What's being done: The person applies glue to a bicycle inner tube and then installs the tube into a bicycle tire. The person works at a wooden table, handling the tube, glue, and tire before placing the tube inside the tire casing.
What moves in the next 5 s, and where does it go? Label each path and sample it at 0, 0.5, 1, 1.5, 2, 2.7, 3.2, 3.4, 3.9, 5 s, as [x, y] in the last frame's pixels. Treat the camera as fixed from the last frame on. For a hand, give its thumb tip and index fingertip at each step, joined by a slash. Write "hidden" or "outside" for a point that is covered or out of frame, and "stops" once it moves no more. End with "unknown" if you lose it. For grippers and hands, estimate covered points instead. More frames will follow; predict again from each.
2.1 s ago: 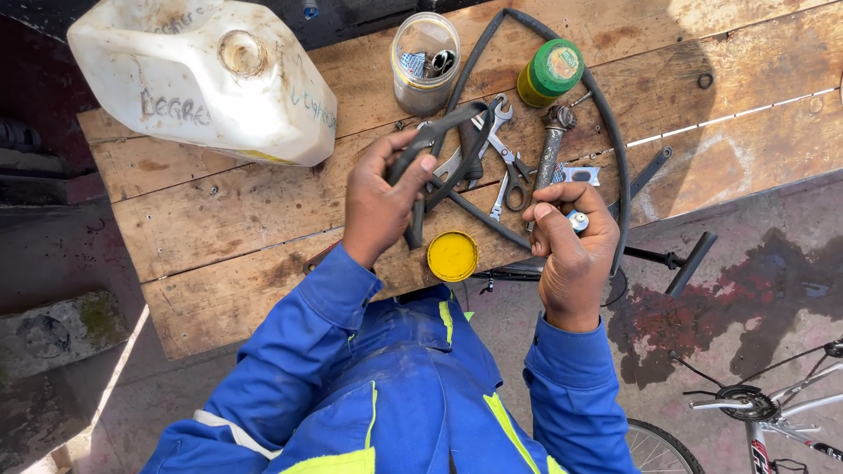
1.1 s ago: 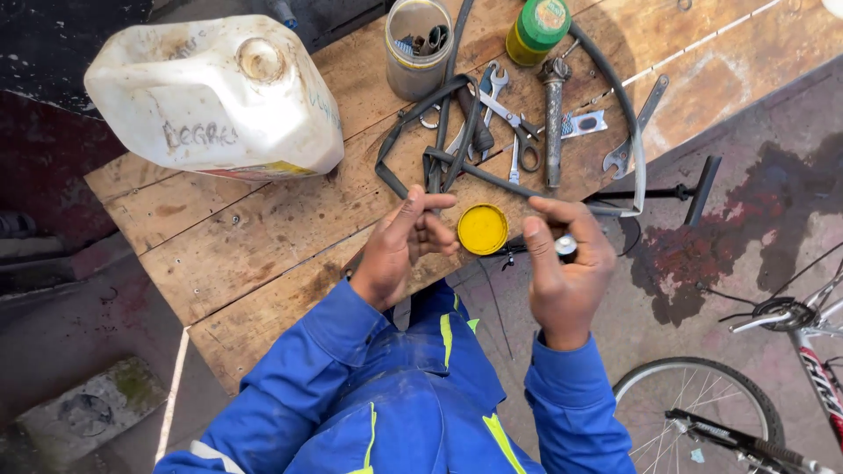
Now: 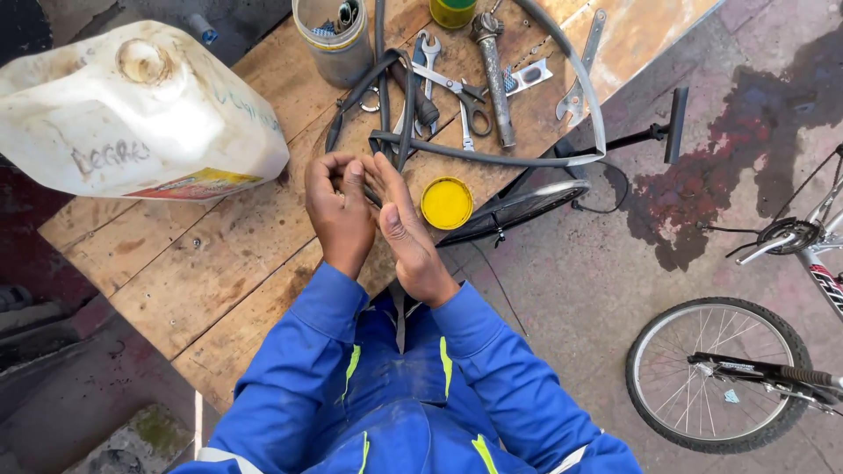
small blue glue tube: [400, 212] [325, 201] stops
black spoked wheel with green rim tape: [514, 213] [514, 213] [514, 213] [540, 205] [595, 223] outside outside outside hidden outside
thin grey bicycle tire: [547, 192] [547, 192] [547, 192] [569, 206] [641, 242] outside outside outside hidden outside
left hand: [350, 163]/[348, 157] [499, 231]/[503, 226] [530, 207]/[519, 202] [536, 217]/[526, 210] [599, 265]/[593, 253] outside [452, 51]/[419, 128] outside unknown
right hand: [390, 208]/[378, 153] [511, 218]/[503, 216] [546, 199]/[548, 202] [534, 205]/[537, 213] [634, 239]/[623, 237] outside outside outside outside outside

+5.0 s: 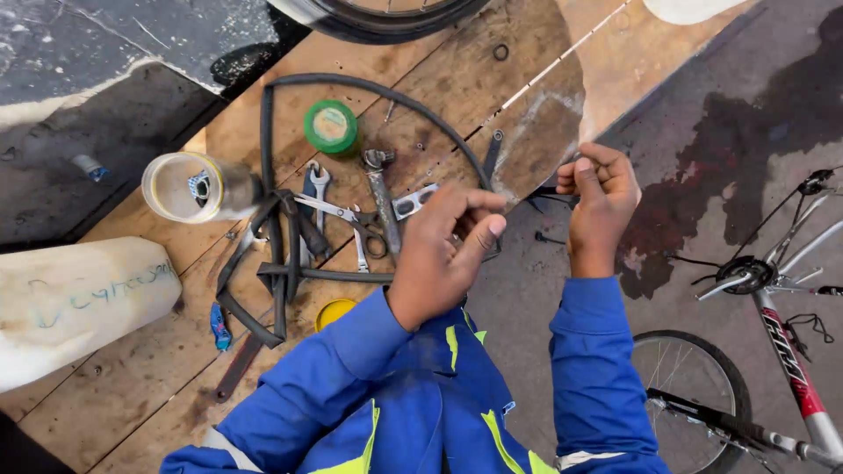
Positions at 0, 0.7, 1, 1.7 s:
left hand: [501, 220]/[499, 199] [469, 256]/[455, 256] [453, 257]/[441, 253] [463, 298]/[455, 284]
right hand: [586, 160]/[583, 150] [493, 259]/[497, 244] [469, 232]/[475, 224] [483, 280]/[478, 273]

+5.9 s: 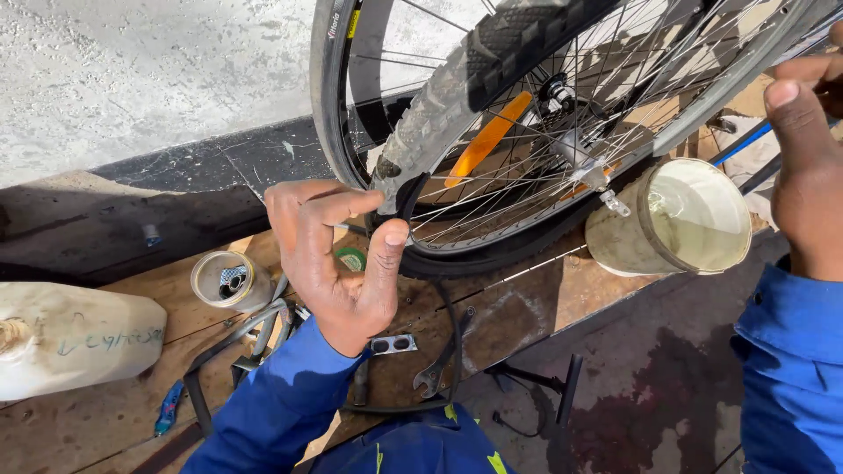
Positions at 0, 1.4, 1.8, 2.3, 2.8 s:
knobby-tired wheel with orange reflector: [573, 138] [550, 144] stops
left hand: [395, 226]/[377, 206] [366, 355]/[353, 364] [273, 372]/[279, 390] [369, 348]/[366, 364] unknown
right hand: [770, 88]/[778, 86] [429, 336]/[427, 338] [407, 355]/[404, 357] [484, 376]/[480, 379] [650, 84]/[665, 41]

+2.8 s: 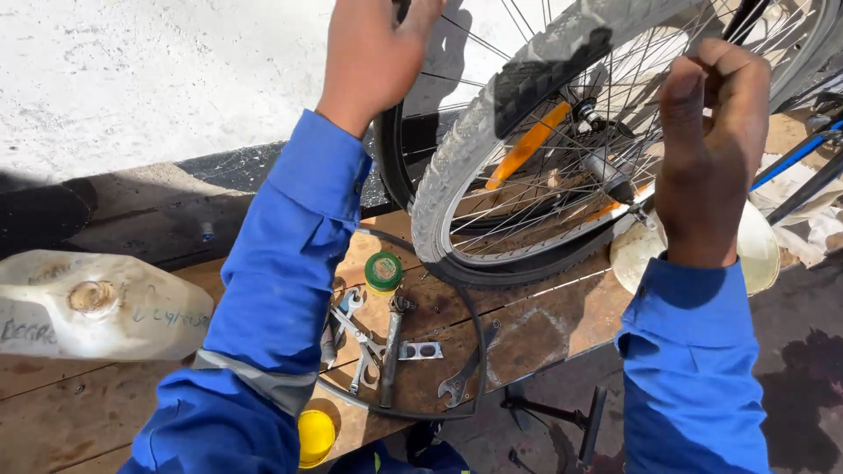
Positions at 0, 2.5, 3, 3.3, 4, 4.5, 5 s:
black spoked wheel with green rim tape: hidden hidden [354, 136] [459, 248] [655, 365] [735, 428] [737, 406]
thin grey bicycle tire: hidden hidden [260, 311] [326, 368] [403, 129] [811, 238] [841, 239]
knobby-tired wheel with orange reflector: [599, 151] [578, 109] [582, 116] stops
right hand: [673, 82]/[686, 58] outside [710, 103]/[615, 103] [742, 275]/[672, 257] outside unknown

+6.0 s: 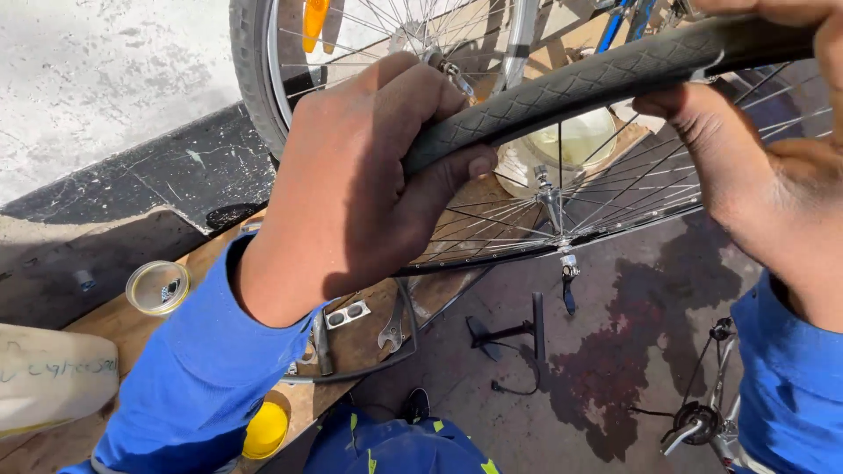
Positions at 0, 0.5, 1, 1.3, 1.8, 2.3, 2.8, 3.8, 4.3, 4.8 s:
black spoked wheel with green rim tape: [553, 204] [491, 203] [483, 240] [479, 237] [488, 242] [499, 249] [488, 239] [519, 250] [543, 265] [603, 296]
thin grey bicycle tire: [580, 86] [577, 271] [617, 375] [635, 412] [660, 430] [659, 442] [634, 432] [704, 366] [739, 390] outside
left hand: [493, 156]/[451, 130] [444, 269]/[426, 327] [454, 379]/[441, 396] [415, 452]/[455, 368] [423, 436]/[441, 406] [429, 439]/[414, 393] [441, 443]/[454, 407] [505, 400]/[472, 374] [549, 429]/[510, 407] outside/[598, 440]
right hand: [657, 84]/[681, 62] [590, 298]/[621, 193] [529, 337]/[585, 276] [541, 383]/[599, 296] [546, 406]/[613, 332] [532, 449]/outside [506, 448]/[533, 462] [581, 376]/[619, 358] [612, 394]/[642, 393] [649, 457]/[742, 424]

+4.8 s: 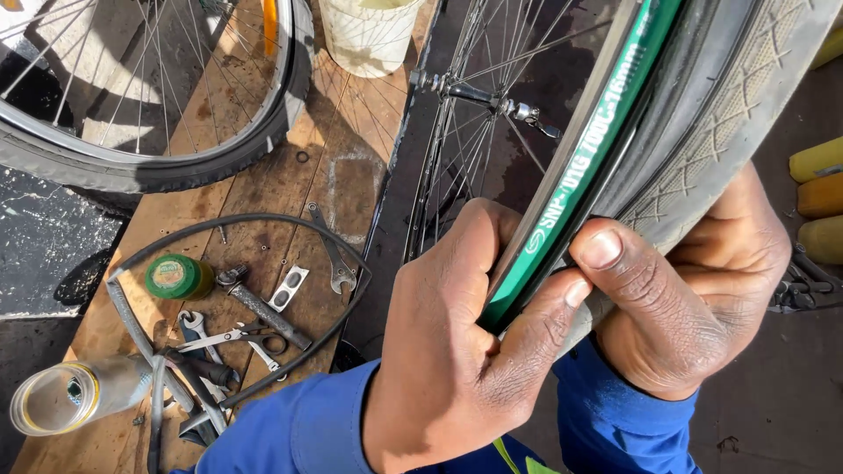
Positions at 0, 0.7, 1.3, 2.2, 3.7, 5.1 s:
black spoked wheel with green rim tape: [481, 97] [442, 206] [430, 213] [431, 227] [400, 213] [400, 213]
thin grey bicycle tire: [724, 138] [489, 161] [467, 181] [475, 231] [477, 247] [473, 188]
left hand: [571, 279]/[543, 236] [462, 241]/[455, 256] [462, 277]/[443, 279] [447, 270]/[445, 264] [445, 232]/[455, 240] [460, 248]/[451, 230]
right hand: [589, 220]/[647, 140] [467, 215]/[476, 213] [453, 214]/[464, 228] [475, 251]/[473, 257] [477, 264]/[463, 255] [470, 187]/[491, 177]

